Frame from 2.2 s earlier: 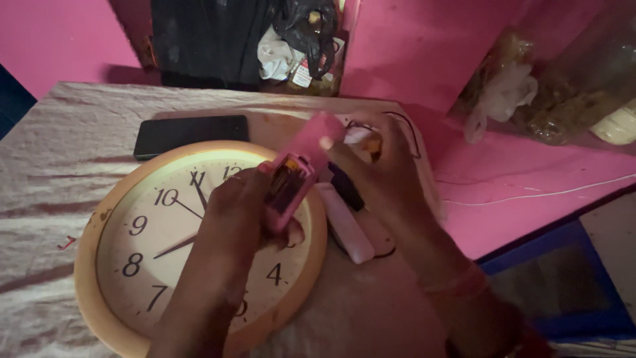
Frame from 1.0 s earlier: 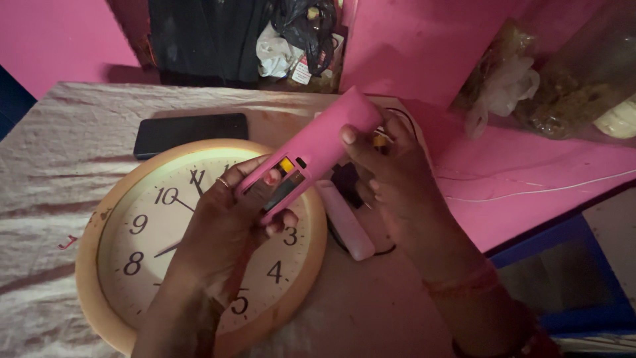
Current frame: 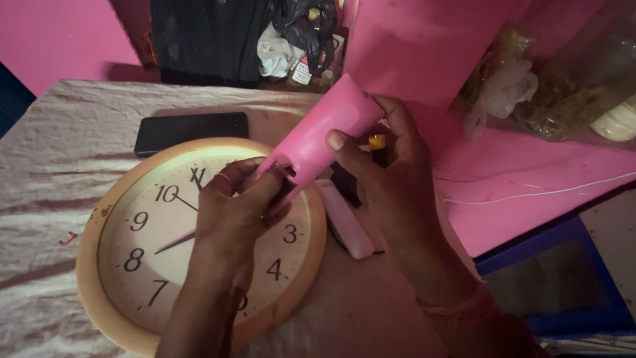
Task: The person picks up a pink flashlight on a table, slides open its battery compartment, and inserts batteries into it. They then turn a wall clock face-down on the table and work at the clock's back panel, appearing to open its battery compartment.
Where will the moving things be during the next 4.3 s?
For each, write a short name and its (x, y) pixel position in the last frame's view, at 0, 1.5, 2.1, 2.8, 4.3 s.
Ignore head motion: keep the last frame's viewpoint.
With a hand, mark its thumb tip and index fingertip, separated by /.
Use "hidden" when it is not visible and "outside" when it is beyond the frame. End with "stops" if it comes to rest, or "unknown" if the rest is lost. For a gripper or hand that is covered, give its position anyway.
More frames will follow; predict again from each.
pink flashlight: (316, 142) (317, 144) (316, 143) (315, 145) (250, 165)
black and yellow battery: (377, 143) (378, 147) (375, 146) (377, 120) hidden
black and yellow battery: hidden hidden hidden (296, 242) (292, 223)
left hand: (278, 168)/(276, 167) (280, 168)/(282, 172) (292, 162)/(285, 171) (255, 172)/(279, 162) (207, 183)/(221, 168)
right hand: (334, 136)/(353, 97) (337, 137)/(355, 103) (333, 140)/(347, 108) (336, 111)/(350, 117) (281, 240)/(277, 221)

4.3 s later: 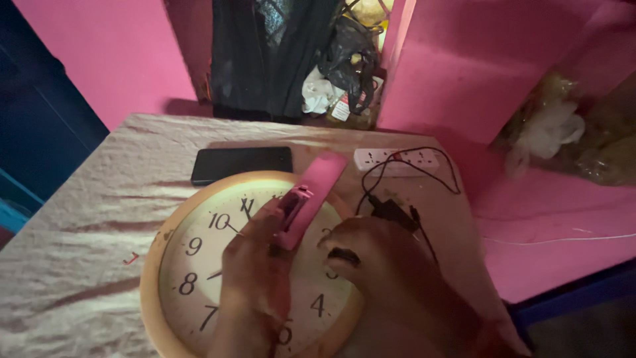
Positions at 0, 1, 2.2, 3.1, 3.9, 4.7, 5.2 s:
pink flashlight: (309, 199) (311, 201) (319, 192) (320, 209) (318, 208) (315, 212) (316, 213)
black and yellow battery: hidden hidden (367, 185) (387, 179) hidden hidden (369, 209)
black and yellow battery: (344, 257) (359, 204) (375, 195) (373, 197) (367, 213) stops
left hand: (271, 214)/(282, 200) (291, 223)/(285, 208) (297, 201)/(292, 193) (306, 210)/(298, 209) (305, 213)/(295, 206) (302, 221)/(291, 209) (299, 224)/(296, 215)
right hand: (333, 272)/(330, 254) (346, 202)/(342, 194) (376, 183)/(370, 174) (370, 184)/(365, 184) (381, 191)/(365, 188) (364, 200)/(361, 192) (388, 249)/(393, 235)

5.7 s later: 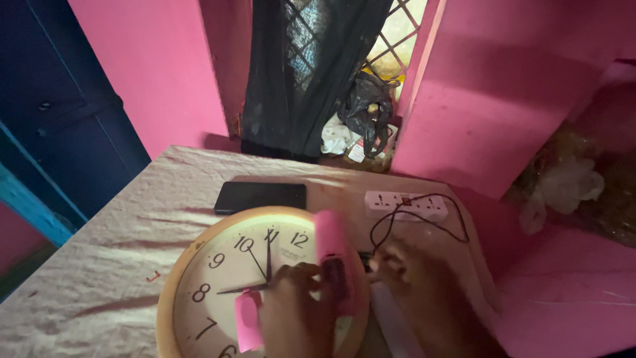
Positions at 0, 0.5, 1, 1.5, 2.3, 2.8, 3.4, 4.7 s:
pink flashlight: (334, 263) (384, 273) (385, 284) (383, 273) (385, 274) (366, 276) (338, 279) (338, 279)
round wall clock: (263, 295) (263, 295) (263, 295) (265, 299) (269, 296) (263, 278) (214, 282) (237, 296)
left hand: (335, 276)/(322, 266) (295, 309)/(266, 277) (319, 307)/(316, 292) (368, 308)/(359, 283) (362, 301)/(353, 271) (320, 295)/(304, 259) (148, 330)/(136, 319) (158, 327)/(151, 308)
right hand: (378, 266)/(381, 262) (390, 273)/(395, 248) (390, 283)/(391, 263) (390, 269)/(390, 252) (394, 282)/(394, 249) (374, 272)/(365, 265) (322, 257)/(328, 235) (298, 317)/(306, 282)

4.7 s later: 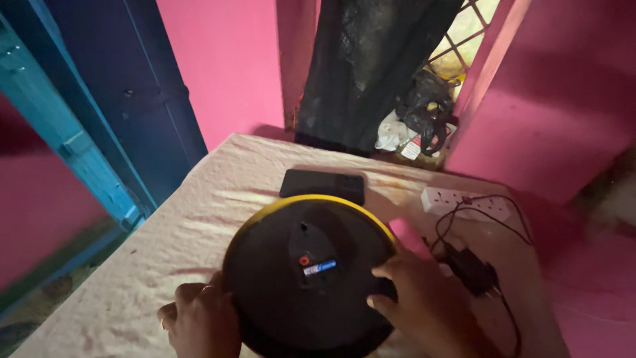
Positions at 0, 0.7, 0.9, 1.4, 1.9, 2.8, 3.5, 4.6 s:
left hand: (229, 295)/(223, 277) (337, 267)/(338, 252) (333, 266)/(335, 257) (332, 279)/(336, 258) (338, 271)/(349, 253) (333, 274)/(337, 268) (306, 277)/(301, 266) (327, 273)/(344, 264)
right hand: (368, 304)/(375, 271) (352, 293)/(355, 253) (352, 306)/(352, 262) (346, 303)/(349, 264) (348, 302)/(350, 263) (351, 306)/(344, 265) (353, 297)/(352, 269) (354, 300)/(352, 265)

